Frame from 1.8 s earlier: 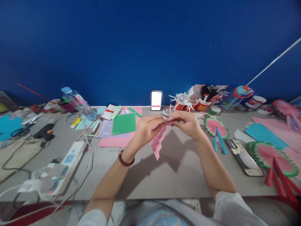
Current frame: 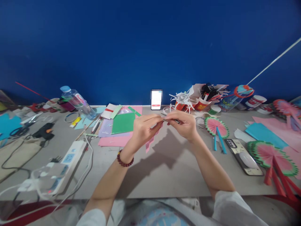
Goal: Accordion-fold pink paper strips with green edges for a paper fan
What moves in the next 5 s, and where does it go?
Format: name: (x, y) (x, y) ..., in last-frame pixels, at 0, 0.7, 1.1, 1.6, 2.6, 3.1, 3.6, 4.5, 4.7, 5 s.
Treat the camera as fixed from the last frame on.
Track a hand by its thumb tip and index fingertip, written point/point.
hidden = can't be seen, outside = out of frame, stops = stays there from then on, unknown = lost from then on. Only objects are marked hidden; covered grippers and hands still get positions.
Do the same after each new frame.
pleated pink paper with green edges: (150, 141) (151, 138) (151, 135) (154, 129) (154, 130) (154, 130) (159, 127) stops
left hand: (161, 121)/(165, 121) (162, 122)/(165, 121) (161, 120)/(165, 119) (162, 122)/(163, 122) (159, 118)/(161, 119) (159, 119)/(162, 119) (161, 122)/(162, 118) (160, 119)/(162, 118) (156, 116)/(158, 116) (156, 116)/(157, 116)

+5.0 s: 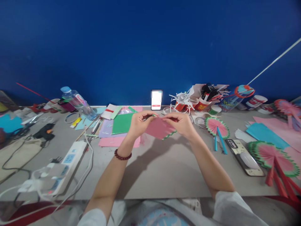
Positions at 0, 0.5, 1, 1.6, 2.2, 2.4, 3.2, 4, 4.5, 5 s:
left hand: (157, 116)/(157, 116) (157, 115)/(156, 115) (160, 119)/(159, 120) (159, 118)/(157, 119) (154, 115)/(153, 116) (153, 115)/(153, 116) (155, 116)/(153, 115) (152, 115)/(152, 116) (151, 118)/(151, 119) (158, 120)/(160, 122)

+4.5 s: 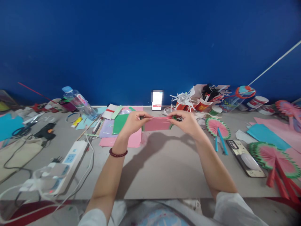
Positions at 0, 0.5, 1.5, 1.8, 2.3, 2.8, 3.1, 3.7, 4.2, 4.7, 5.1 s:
pleated pink paper with green edges: (157, 124) (161, 123) (163, 124) (163, 121) (163, 122) (163, 123) (165, 131) (159, 136) (159, 138) (157, 136) (159, 133)
left hand: (152, 118)/(152, 119) (159, 120)/(161, 122) (161, 120)/(164, 121) (162, 119)/(165, 119) (162, 120)/(166, 117) (161, 119)/(165, 118) (159, 117)/(163, 116) (164, 122)/(169, 122) stops

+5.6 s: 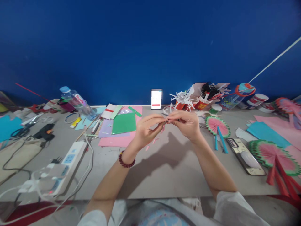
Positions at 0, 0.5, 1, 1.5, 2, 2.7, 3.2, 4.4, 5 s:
pleated pink paper with green edges: (155, 137) (156, 136) (156, 134) (163, 119) (159, 128) (160, 131) (157, 134) (157, 129) (159, 125)
left hand: (163, 123)/(168, 121) (163, 123)/(169, 122) (161, 122)/(168, 122) (166, 127)/(167, 119) (160, 120)/(162, 121) (161, 120)/(161, 120) (156, 117)/(155, 118) (157, 119)/(153, 119) (155, 121)/(155, 123)
right hand: (168, 122)/(168, 120) (168, 122)/(168, 121) (168, 122)/(167, 121) (167, 120)/(164, 120) (161, 125)/(161, 118) (163, 121)/(163, 123) (161, 125)/(159, 124) (162, 123)/(160, 123) (162, 122)/(160, 125)

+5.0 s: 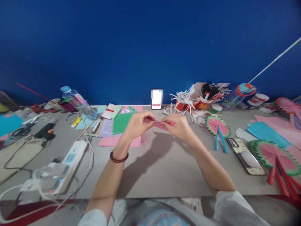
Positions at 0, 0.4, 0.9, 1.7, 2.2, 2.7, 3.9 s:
pleated pink paper with green edges: (160, 125) (158, 126) (157, 125) (158, 125) (160, 125) (157, 125) (156, 130)

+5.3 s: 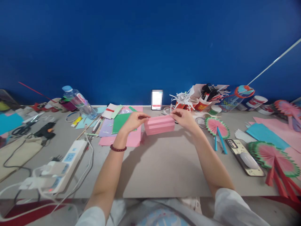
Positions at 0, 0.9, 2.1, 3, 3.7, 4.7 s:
pleated pink paper with green edges: (159, 125) (158, 123) (156, 130) (158, 126) (159, 128) (159, 123)
left hand: (147, 119)/(150, 119) (158, 118)/(160, 117) (158, 116)/(162, 114) (160, 119)/(158, 117) (159, 117)/(160, 117) (161, 117)/(160, 112)
right hand: (171, 115)/(170, 116) (164, 117)/(160, 117) (162, 117)/(160, 116) (163, 117)/(160, 116) (164, 118)/(161, 119) (162, 117)/(163, 118)

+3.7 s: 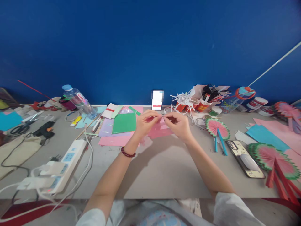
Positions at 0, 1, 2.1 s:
pleated pink paper with green edges: (159, 128) (160, 124) (162, 121)
right hand: (164, 119)/(162, 119) (163, 117)/(164, 118) (168, 115)/(169, 115)

